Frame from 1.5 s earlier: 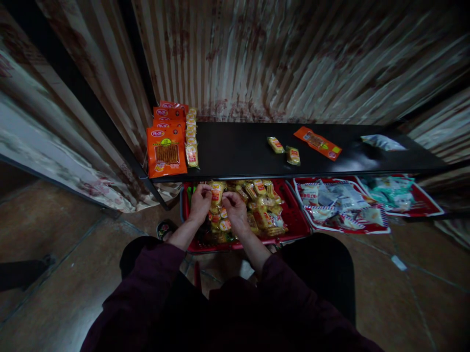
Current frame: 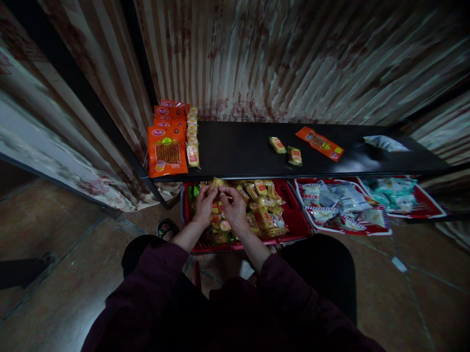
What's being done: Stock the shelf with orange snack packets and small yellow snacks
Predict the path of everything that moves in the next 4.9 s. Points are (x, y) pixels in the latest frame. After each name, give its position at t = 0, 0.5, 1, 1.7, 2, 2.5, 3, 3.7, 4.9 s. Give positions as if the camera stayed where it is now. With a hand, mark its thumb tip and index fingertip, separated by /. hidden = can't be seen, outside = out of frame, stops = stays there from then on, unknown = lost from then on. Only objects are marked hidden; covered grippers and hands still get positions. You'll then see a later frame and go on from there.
small yellow snack packet with red label: (217, 187) (214, 188) (212, 187) (208, 184) (207, 183) (208, 183) (210, 182) (213, 181) (217, 178)
left hand: (215, 190)/(213, 190) (210, 187)/(211, 188) (208, 184)/(213, 186) (204, 182)/(212, 181) (203, 182)/(208, 181) (206, 182)/(210, 181) (211, 184)/(205, 185) (212, 184)/(207, 187) (215, 189)/(213, 181)
right hand: (222, 194)/(219, 191) (224, 193)/(219, 189) (223, 193)/(218, 188) (217, 194)/(212, 186) (217, 195)/(211, 184) (218, 195)/(212, 186) (216, 195)/(212, 185) (214, 196)/(213, 185) (217, 187)/(214, 181)

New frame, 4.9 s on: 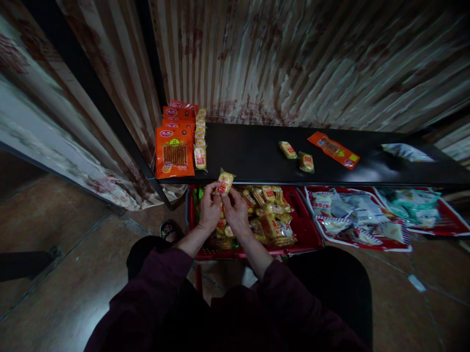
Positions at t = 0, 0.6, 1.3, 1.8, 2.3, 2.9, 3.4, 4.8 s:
small yellow snack packet with red label: (225, 183) (219, 178) (211, 166) (206, 161) (204, 161) (202, 160) stops
left hand: (222, 194)/(221, 186) (211, 189)/(212, 181) (204, 179)/(205, 173) (200, 174)/(201, 167) (199, 174)/(201, 166) (197, 173)/(199, 163) (198, 173)/(197, 162) (197, 166)/(193, 155)
right hand: (224, 193)/(222, 186) (222, 186)/(218, 179) (215, 174)/(212, 169) (208, 167)/(206, 163) (207, 168)/(205, 163) stops

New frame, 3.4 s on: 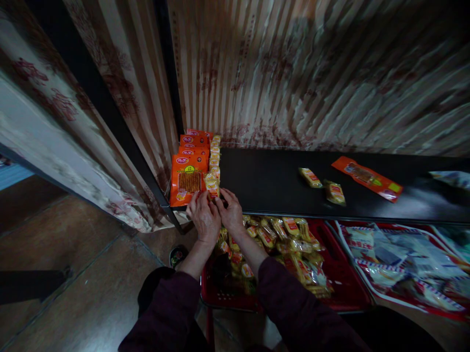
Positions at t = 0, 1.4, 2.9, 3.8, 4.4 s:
left hand: (211, 204)/(210, 192) (210, 195)/(207, 184) (211, 191)/(207, 180) (222, 207)/(228, 198) (245, 244)/(256, 236)
right hand: (218, 198)/(217, 190) (218, 196)/(218, 190) (219, 188)/(218, 181) (231, 201)/(226, 192) (251, 239)/(242, 225)

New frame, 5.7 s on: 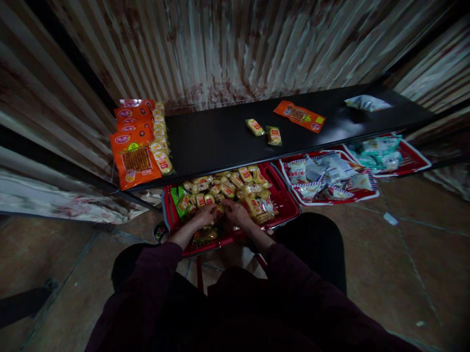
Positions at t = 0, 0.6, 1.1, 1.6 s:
small yellow snack packet with red label: (220, 210) (213, 207) (209, 209) (208, 208)
left hand: (216, 215)/(220, 209) (215, 203)/(211, 201) (210, 194)/(208, 197) (205, 192)/(207, 195)
right hand: (227, 209)/(220, 203) (220, 207)/(219, 203) (216, 211)/(215, 208) (215, 210)/(213, 206)

